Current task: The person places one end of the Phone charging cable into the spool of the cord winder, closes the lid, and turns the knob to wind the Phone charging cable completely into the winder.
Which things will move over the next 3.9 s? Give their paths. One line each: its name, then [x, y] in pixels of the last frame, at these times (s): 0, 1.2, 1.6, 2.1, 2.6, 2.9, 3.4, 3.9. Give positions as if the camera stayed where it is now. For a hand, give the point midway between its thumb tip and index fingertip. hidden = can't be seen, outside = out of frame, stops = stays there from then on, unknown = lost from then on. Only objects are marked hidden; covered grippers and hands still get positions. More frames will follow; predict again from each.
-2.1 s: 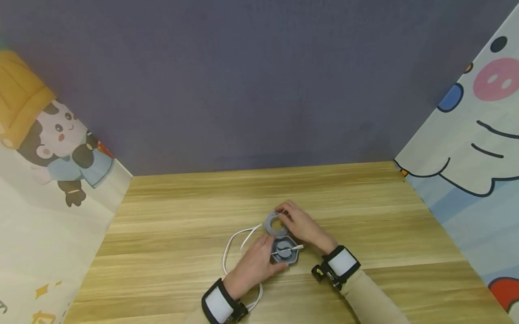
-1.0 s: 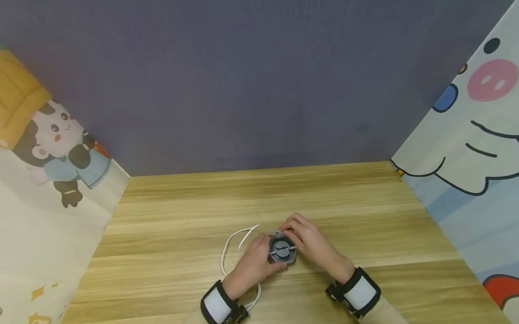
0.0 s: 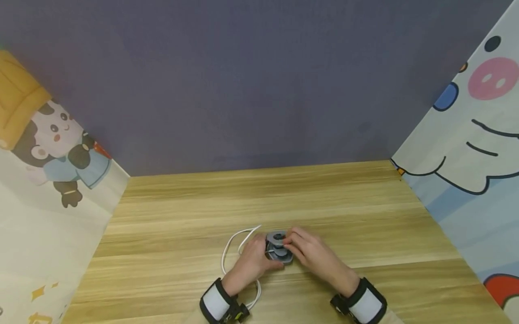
white phone charging cable: [225, 251] [225, 251] [225, 251] [237, 249] stops
right hand: [287, 249] [287, 263] [295, 248] [297, 252] [298, 251] [298, 251] [296, 248] [287, 251]

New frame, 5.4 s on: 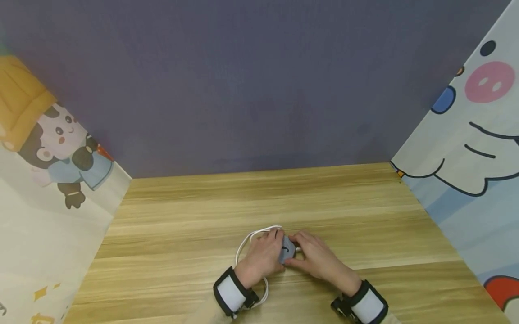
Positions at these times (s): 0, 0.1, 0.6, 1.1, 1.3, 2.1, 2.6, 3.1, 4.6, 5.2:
gray hexagonal cord winder: [286, 249] [286, 249] [285, 249] [282, 243] [280, 239] [274, 231] [272, 226] [269, 227] [260, 226] [256, 224]
white phone charging cable: [239, 248] [239, 248] [239, 249] [243, 225] [243, 221] [248, 268] [245, 264] [244, 265] [229, 276] [230, 270]
left hand: [286, 253] [285, 253] [284, 256] [286, 243] [285, 239] [280, 232] [278, 229] [276, 229] [266, 229] [263, 227]
right hand: [289, 254] [289, 253] [289, 251] [294, 242] [297, 238] [297, 231] [297, 228] [298, 226] [315, 222] [320, 220]

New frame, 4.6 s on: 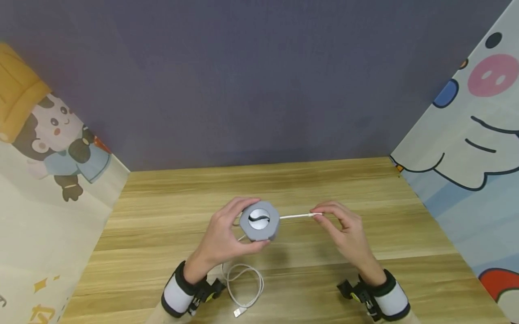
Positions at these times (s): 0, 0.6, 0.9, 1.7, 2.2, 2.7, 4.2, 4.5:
gray hexagonal cord winder: [259, 221] [256, 219] [254, 217] [247, 212] [247, 212] [243, 211] [248, 213] [252, 214]
white phone charging cable: [229, 269] [230, 264] [228, 263] [219, 283] [216, 269] [217, 266] [224, 268] [226, 269]
left hand: [266, 223] [263, 221] [260, 220] [253, 215] [253, 214] [248, 213] [254, 215] [258, 216]
right hand: [315, 217] [320, 215] [321, 213] [327, 211] [329, 211] [335, 209] [315, 240] [309, 234]

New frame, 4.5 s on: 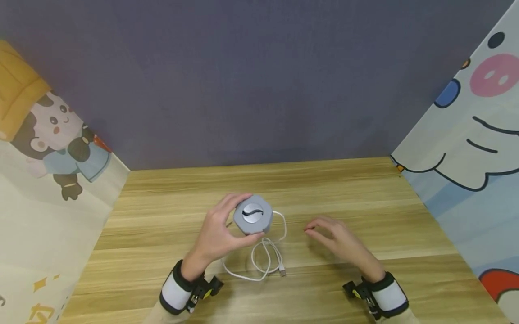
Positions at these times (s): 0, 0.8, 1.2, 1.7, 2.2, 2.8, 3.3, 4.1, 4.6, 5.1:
white phone charging cable: [226, 269] [233, 269] [233, 268] [234, 267] [234, 266] [239, 264] [244, 260] [246, 257] [251, 253] [252, 250]
right hand: [310, 234] [284, 221] [286, 220] [288, 219] [294, 218] [301, 218] [307, 216] [313, 215] [317, 213] [321, 214]

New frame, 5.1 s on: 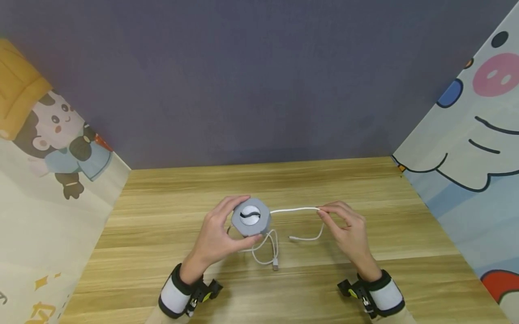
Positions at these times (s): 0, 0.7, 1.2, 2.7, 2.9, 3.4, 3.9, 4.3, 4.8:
gray hexagonal cord winder: [251, 216] [250, 216] [250, 216] [259, 219] stops
white phone charging cable: [253, 249] [253, 249] [252, 248] [268, 248] stops
left hand: [257, 218] [257, 219] [256, 219] [265, 221] stops
right hand: [322, 214] [327, 211] [329, 212] [293, 219] [289, 219] stops

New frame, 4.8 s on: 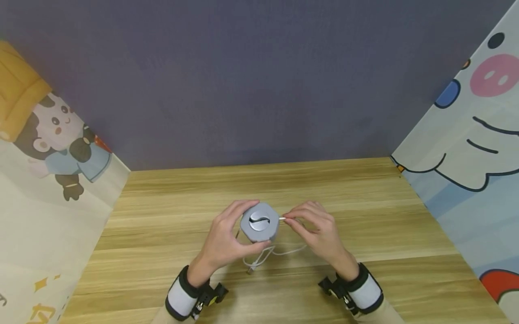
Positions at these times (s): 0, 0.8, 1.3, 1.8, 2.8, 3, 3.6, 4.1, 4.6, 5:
white phone charging cable: [270, 249] [283, 218] [283, 218] [284, 215] [286, 215] [286, 214] [287, 213] stops
left hand: [267, 224] [265, 225] [264, 225] [259, 223] stops
right hand: [287, 221] [293, 221] [296, 221] [301, 219] [307, 218] [309, 217] [313, 216] [316, 215] [320, 214] [322, 214]

